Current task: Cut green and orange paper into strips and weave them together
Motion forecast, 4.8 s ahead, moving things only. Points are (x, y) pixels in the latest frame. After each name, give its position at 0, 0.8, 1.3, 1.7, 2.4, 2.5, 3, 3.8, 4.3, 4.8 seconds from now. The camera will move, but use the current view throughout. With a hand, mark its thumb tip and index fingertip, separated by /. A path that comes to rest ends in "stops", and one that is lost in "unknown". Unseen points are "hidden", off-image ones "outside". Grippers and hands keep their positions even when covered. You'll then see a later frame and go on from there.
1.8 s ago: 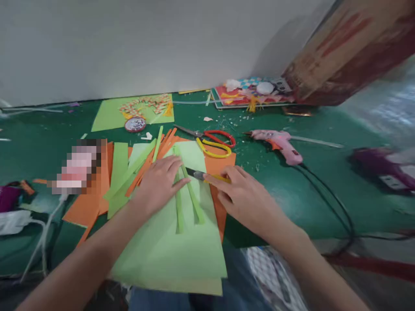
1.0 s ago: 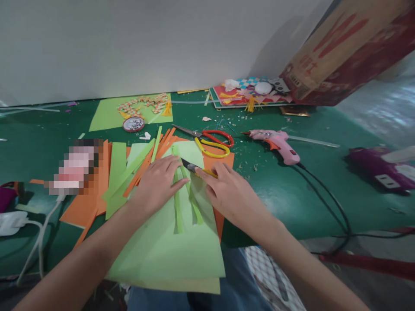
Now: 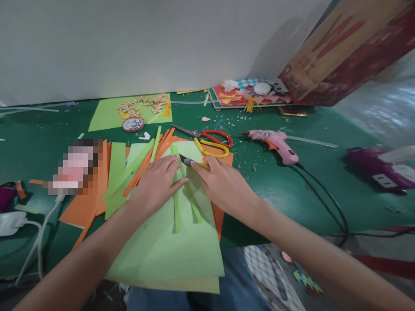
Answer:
yellow utility knife: (202, 168) (202, 166) (200, 162) (201, 165) (200, 166) (200, 166) (199, 163) (205, 159) (211, 166) (211, 166)
green paper strip: (188, 187) (189, 187) (188, 185) (188, 190) (188, 194) (188, 194) (188, 193) (189, 192) (184, 185) (177, 186)
green paper strip: (153, 155) (153, 155) (153, 155) (153, 155) (153, 155) (153, 155) (153, 155) (153, 155) (148, 144) (146, 148)
left hand: (187, 177)/(182, 167) (185, 171)/(180, 155) (185, 171)/(180, 158) (187, 171)/(180, 161) (183, 169)/(179, 159) (183, 169)/(179, 158) (183, 169)/(179, 158) (176, 163)/(176, 156) (154, 156)/(160, 153) (147, 155)/(151, 156)
right hand: (205, 177)/(192, 161) (204, 174)/(192, 160) (201, 170)/(191, 156) (204, 173)/(192, 159) (203, 174)/(190, 160) (203, 173)/(191, 159) (200, 169)/(190, 157) (207, 165)/(195, 150) (186, 198)/(182, 187) (171, 206)/(166, 192)

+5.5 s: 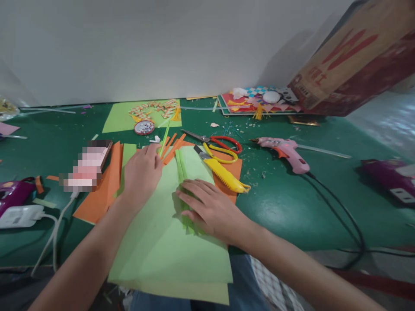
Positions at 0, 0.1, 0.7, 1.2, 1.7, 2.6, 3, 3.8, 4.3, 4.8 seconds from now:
green paper strip: (186, 187) (186, 187) (184, 197) (183, 205) stops
green paper strip: (161, 152) (163, 148) (180, 144) (191, 157) (182, 162) (189, 159) (189, 175) stops
left hand: (155, 156)/(161, 148) (160, 153)/(164, 143) (173, 157)/(173, 145) (197, 173)/(182, 168) (187, 162)/(171, 161) (159, 139)/(149, 142) (192, 179)/(196, 179) (191, 180)/(193, 184) (192, 183)/(192, 185) (193, 183)/(189, 190)
right hand: (182, 211)/(176, 195) (181, 211)/(176, 196) (177, 217)/(170, 200) (195, 188)/(200, 201) (194, 195)/(207, 208) (199, 192)/(216, 206) (198, 189)/(204, 202) (209, 206)/(203, 210) (211, 212)/(200, 210) (210, 212)/(201, 210)

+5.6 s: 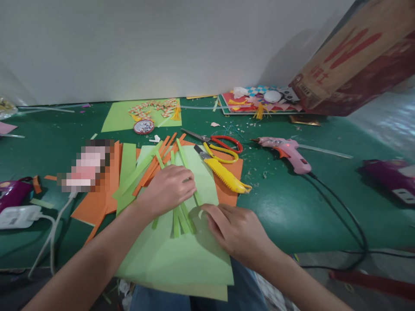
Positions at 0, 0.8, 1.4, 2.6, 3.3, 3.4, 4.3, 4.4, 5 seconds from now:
yellow utility knife: (222, 170) (222, 170) (222, 170) (218, 170) (251, 196) (248, 209) (234, 213) (232, 219) (229, 224)
green paper strip: (190, 176) (188, 171) (188, 171) (182, 168) (186, 166) stops
left hand: (196, 187)/(190, 189) (197, 187)/(190, 189) (185, 173)/(188, 174) (189, 179)/(186, 177) (193, 184)/(189, 180) (192, 187)/(188, 182) (193, 185)/(189, 181) (192, 185)/(188, 183) (190, 187)/(189, 185)
right hand: (212, 211)/(203, 211) (210, 211)/(199, 203) (210, 212)/(199, 204) (217, 175)/(218, 165) (266, 207)/(245, 185) (268, 215)/(240, 199) (256, 220)/(229, 210) (254, 225)/(229, 213) (242, 231)/(224, 219)

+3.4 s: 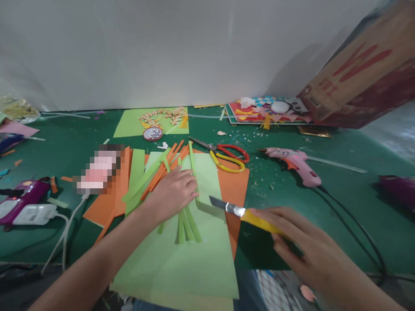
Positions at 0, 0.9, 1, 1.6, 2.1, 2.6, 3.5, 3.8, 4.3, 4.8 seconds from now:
yellow utility knife: (256, 219) (242, 223) (239, 228) (237, 233) (235, 229) (236, 230) (234, 228) stops
left hand: (199, 193)/(196, 189) (200, 191)/(196, 188) (200, 192)/(196, 189) (198, 193)/(196, 192) (197, 193)/(195, 193) (200, 189)/(196, 189) (201, 191)/(196, 192) (206, 199)/(196, 195) (201, 192)/(197, 196) (199, 194)/(197, 199)
right hand: (276, 227)/(248, 209) (264, 231)/(236, 219) (262, 236)/(236, 222) (249, 241)/(231, 228) (249, 236)/(232, 224) (250, 240)/(232, 225) (248, 238)/(229, 227) (250, 240)/(230, 225) (245, 240)/(231, 226) (246, 238)/(231, 226)

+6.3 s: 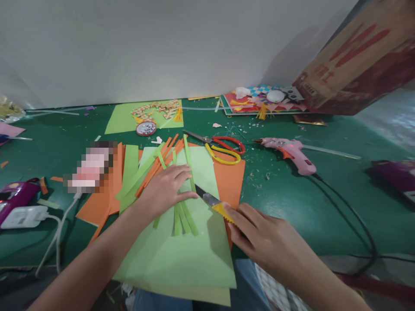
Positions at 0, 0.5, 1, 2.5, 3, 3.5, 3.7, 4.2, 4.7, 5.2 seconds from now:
yellow utility knife: (224, 211) (220, 198) (221, 208) (229, 204) (229, 204) (229, 204) (227, 203) (223, 199) (220, 195) (219, 193)
left hand: (199, 196)/(191, 177) (197, 196)/(191, 179) (202, 198)/(191, 182) (196, 187)/(190, 175) stops
right hand: (236, 220)/(222, 213) (229, 203)/(218, 195) (232, 217)/(217, 208) (220, 304)/(194, 288) unknown

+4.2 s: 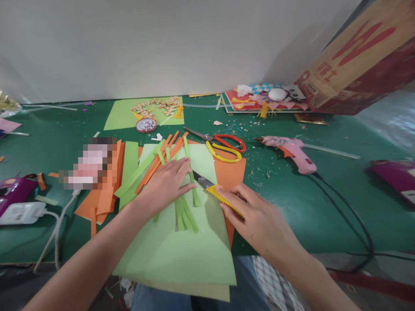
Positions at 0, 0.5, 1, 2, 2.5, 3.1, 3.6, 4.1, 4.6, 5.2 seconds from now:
yellow utility knife: (223, 197) (220, 192) (219, 191) (218, 198) (217, 198) (217, 197) (215, 190) (216, 197) (216, 195) (212, 185)
green paper strip: (191, 170) (191, 170) (190, 171) (191, 179) (191, 179) (191, 179) (191, 179) (193, 191) stops
right hand: (228, 199)/(215, 189) (224, 194)/(213, 184) (223, 193)/(213, 182) (225, 202)/(213, 190) (221, 202)/(211, 189) (219, 199)/(210, 187) (217, 193)/(209, 180) (221, 199)/(210, 188) (221, 199)/(210, 188) (212, 190)/(206, 177)

